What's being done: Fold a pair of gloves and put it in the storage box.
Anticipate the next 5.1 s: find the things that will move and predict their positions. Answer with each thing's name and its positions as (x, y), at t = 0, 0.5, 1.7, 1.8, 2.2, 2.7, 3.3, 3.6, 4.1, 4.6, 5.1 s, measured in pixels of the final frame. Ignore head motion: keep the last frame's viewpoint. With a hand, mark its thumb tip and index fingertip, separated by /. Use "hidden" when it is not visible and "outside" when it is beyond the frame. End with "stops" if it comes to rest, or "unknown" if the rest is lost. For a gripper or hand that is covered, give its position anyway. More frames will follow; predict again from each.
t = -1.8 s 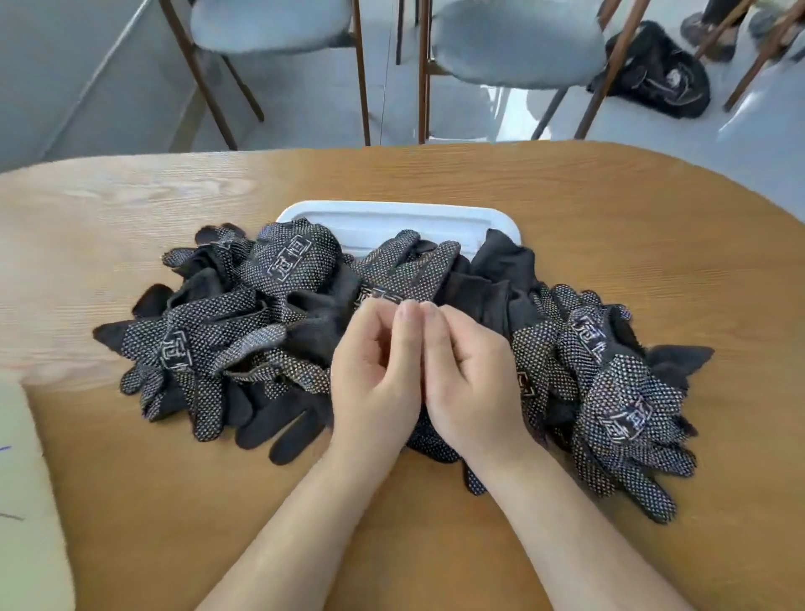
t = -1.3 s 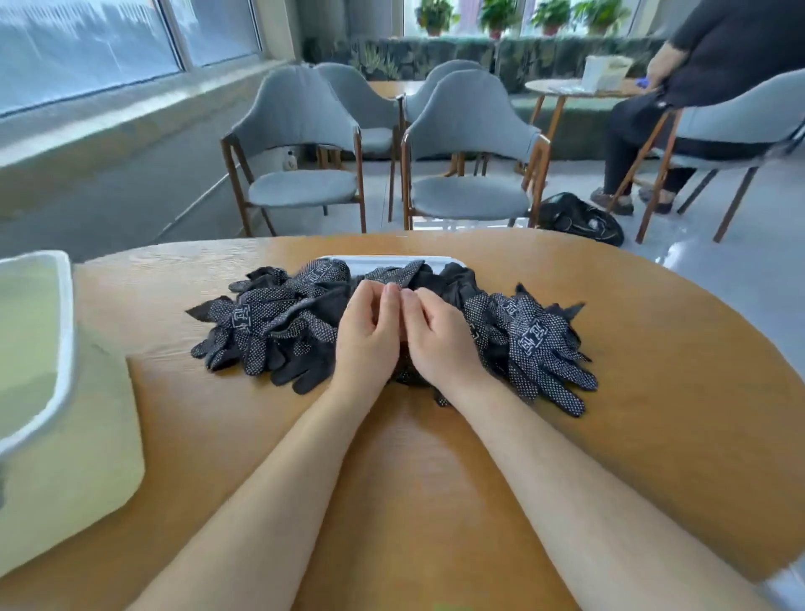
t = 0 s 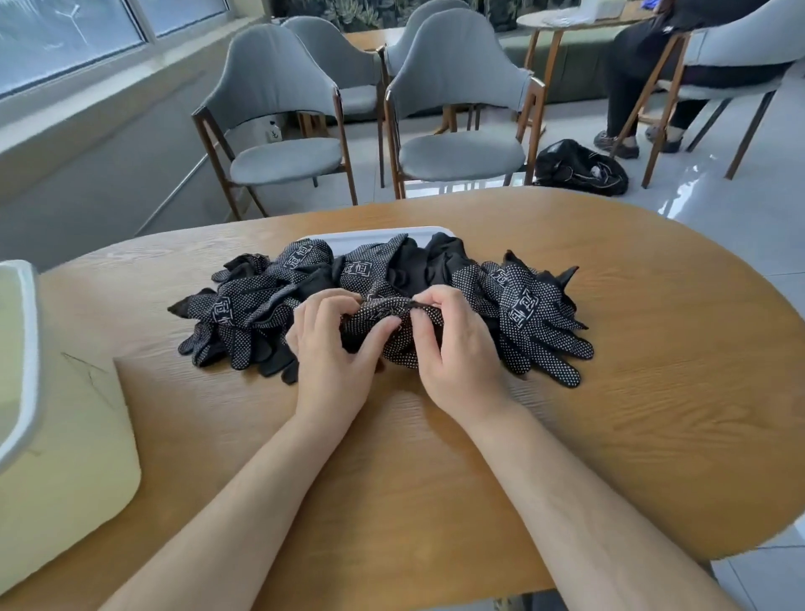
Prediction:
black dotted work glove: (387, 328) (373, 348) (397, 325) (392, 294) (401, 405) (404, 444) stops
black dotted work glove: hidden hidden hidden hidden (374, 330) (374, 330) (373, 319) (375, 324) (404, 315) (382, 323) (379, 274)
left hand: (393, 319)/(362, 308) (356, 326)/(347, 329) (364, 303)/(362, 288) (354, 274)/(349, 260) (358, 474)/(379, 449) (378, 395)/(380, 384) (386, 327)/(377, 293) (387, 329)/(386, 294) (337, 298)/(320, 283) (371, 289)/(374, 287) (358, 253)/(362, 241)
right hand: (419, 311)/(422, 302) (396, 340)/(401, 332) (392, 293)/(388, 286) (398, 267)/(400, 246) (440, 464)/(421, 460) (439, 360)/(418, 346) (424, 322)/(429, 319) (412, 317)/(426, 273) (459, 279)/(462, 266) (426, 261)/(429, 253) (410, 247)/(399, 235)

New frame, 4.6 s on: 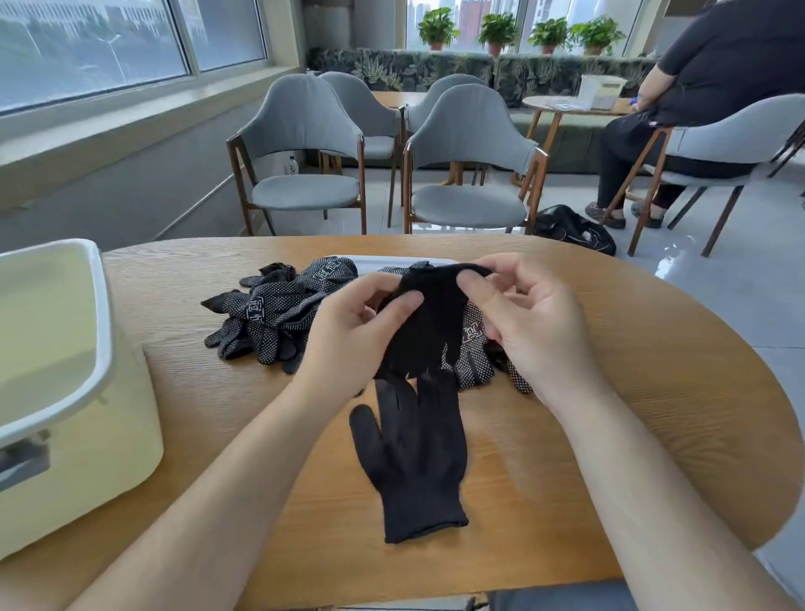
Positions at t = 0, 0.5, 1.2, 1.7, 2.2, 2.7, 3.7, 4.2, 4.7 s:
black dotted work glove: (418, 454) (418, 454) (418, 454) (413, 398) (412, 381) (424, 381) (420, 386) hidden hidden
black dotted work glove: (425, 321) (432, 276) (418, 447) (419, 407) (417, 394) (429, 395) (421, 385) (425, 428) (425, 404)
left hand: (411, 296)/(415, 294) (410, 260)/(414, 252) (416, 582)/(402, 519) (401, 378)/(374, 418) (372, 304)/(388, 328) (365, 286)/(366, 301) (392, 432)/(397, 417) (423, 505)/(411, 489) (464, 471)/(455, 455)
right hand: (465, 275)/(469, 268) (456, 259)/(448, 249) (443, 546)/(433, 518) (432, 433)/(464, 336) (441, 339)/(446, 338) (441, 325)/(458, 346) (441, 427)/(443, 412) (466, 403)/(458, 386) (449, 374)/(447, 354)

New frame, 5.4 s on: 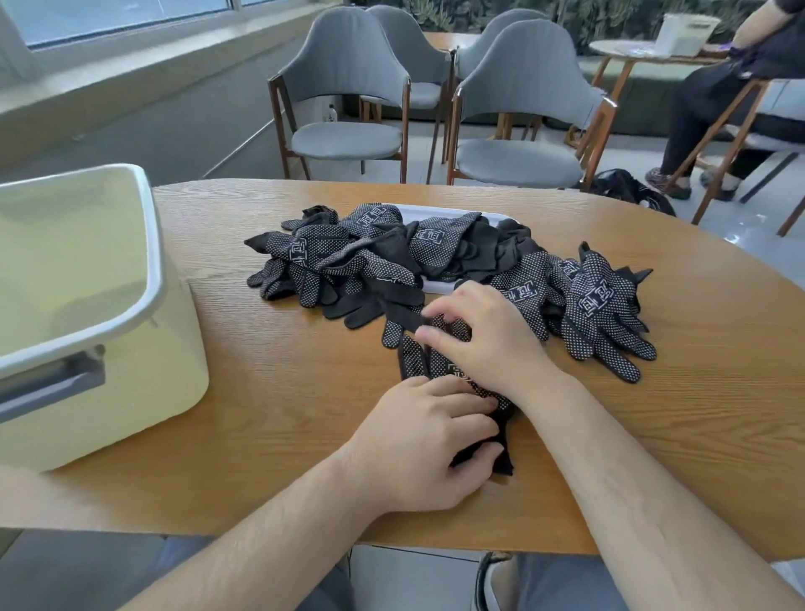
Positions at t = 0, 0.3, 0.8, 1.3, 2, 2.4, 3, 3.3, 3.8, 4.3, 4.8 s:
black dotted work glove: (453, 372) (457, 372) (474, 378) (473, 376) (467, 377) (465, 375) (463, 374) (459, 377) (463, 392) (458, 371) (458, 363)
left hand: (494, 438)/(486, 437) (494, 425)/(486, 427) (473, 401)/(472, 394) (470, 406)/(465, 393) (458, 408)/(470, 373) (486, 419)/(496, 378) (485, 417)/(498, 377) (482, 417)/(493, 380) (491, 419)/(500, 374) (489, 420)/(504, 379) (490, 420)/(506, 380)
right hand: (419, 326)/(424, 316) (435, 318)/(439, 322) (456, 316)/(459, 317) (452, 308)/(454, 302) (505, 303)/(503, 304) (488, 324)/(490, 327) (465, 293)/(474, 286) (426, 302)/(452, 289) (400, 336)/(438, 312) (427, 301)/(459, 296) (484, 292)/(480, 288)

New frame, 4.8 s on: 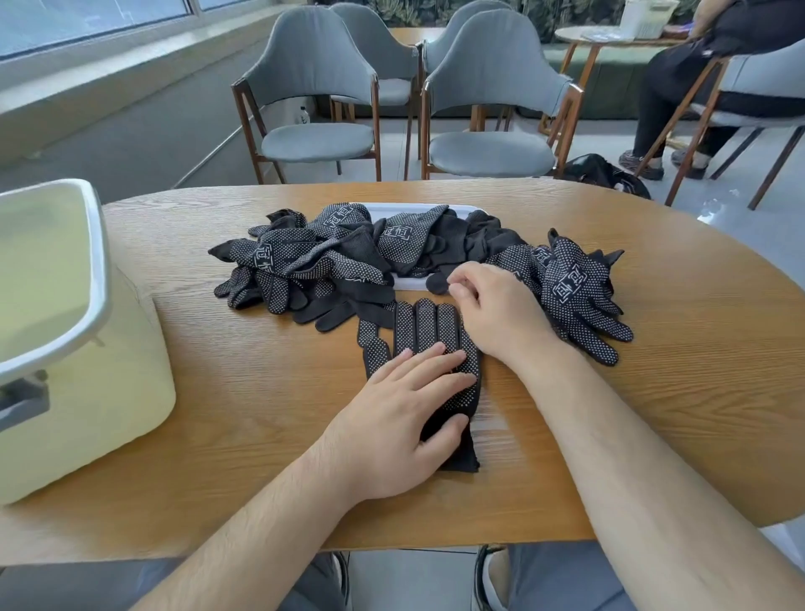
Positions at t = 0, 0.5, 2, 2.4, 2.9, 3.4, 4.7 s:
black dotted work glove: (433, 359) (433, 364) (430, 385) (430, 386) (429, 383) (428, 385) (434, 379)
left hand: (462, 414)/(477, 372) (462, 414)/(476, 371) (370, 307)/(375, 303) (412, 315)/(413, 297) (397, 306)/(405, 291) (378, 290)/(385, 292) (432, 470)/(424, 430)
right hand: (453, 285)/(450, 282) (467, 305)/(465, 305) (447, 307)/(445, 300) (443, 305)/(439, 282) (412, 302)/(416, 292) (418, 298)/(414, 281) (433, 477)/(437, 431)

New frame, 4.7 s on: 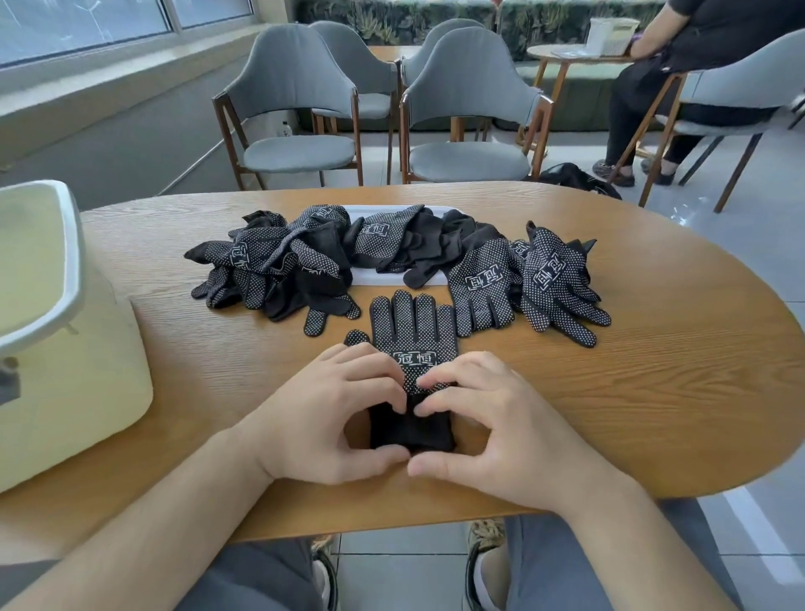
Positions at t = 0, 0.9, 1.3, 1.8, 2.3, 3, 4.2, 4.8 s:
black dotted work glove: hidden (405, 357) (406, 363) (405, 374) (404, 372) (404, 363) (399, 331) (385, 342)
black dotted work glove: (413, 368) (407, 352) (409, 356) (407, 371) (406, 370) (406, 363) (400, 331) (386, 341)
left hand: (410, 452)/(401, 414) (393, 369)/(394, 338) (405, 408)/(398, 367) (386, 376)/(394, 361) (400, 393)/(388, 366) (391, 359)/(389, 331) (367, 310)/(344, 295) (365, 335)/(375, 328)
right hand: (410, 457)/(415, 415) (427, 364)/(427, 345) (428, 394)/(424, 376) (434, 380)/(431, 359) (434, 393)/(426, 358) (429, 359)/(431, 346) (432, 328)/(432, 305) (418, 335)/(414, 326)

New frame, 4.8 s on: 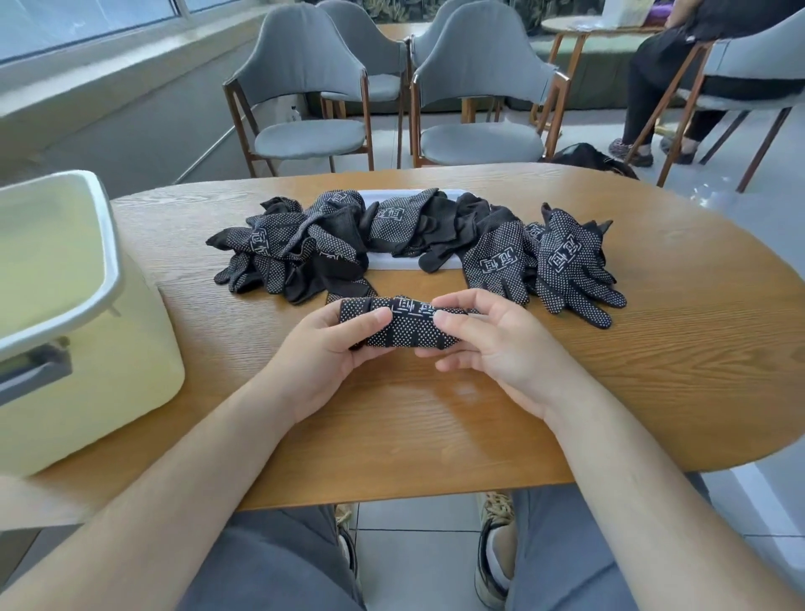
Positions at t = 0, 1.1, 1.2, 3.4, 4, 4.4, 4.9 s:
black dotted work glove: (405, 322) outside outside (147, 319) stops
black dotted work glove: (405, 322) outside outside (147, 319) stops
left hand: (385, 316)/(394, 310) outside outside (101, 255)/(93, 265) (417, 235)/(427, 229) (474, 269)/(472, 273) (477, 268)/(465, 270)
right hand: (436, 316)/(432, 308) outside outside (121, 209)/(131, 222) (436, 207)/(451, 233) (489, 293)/(488, 286) (490, 286)/(498, 291)

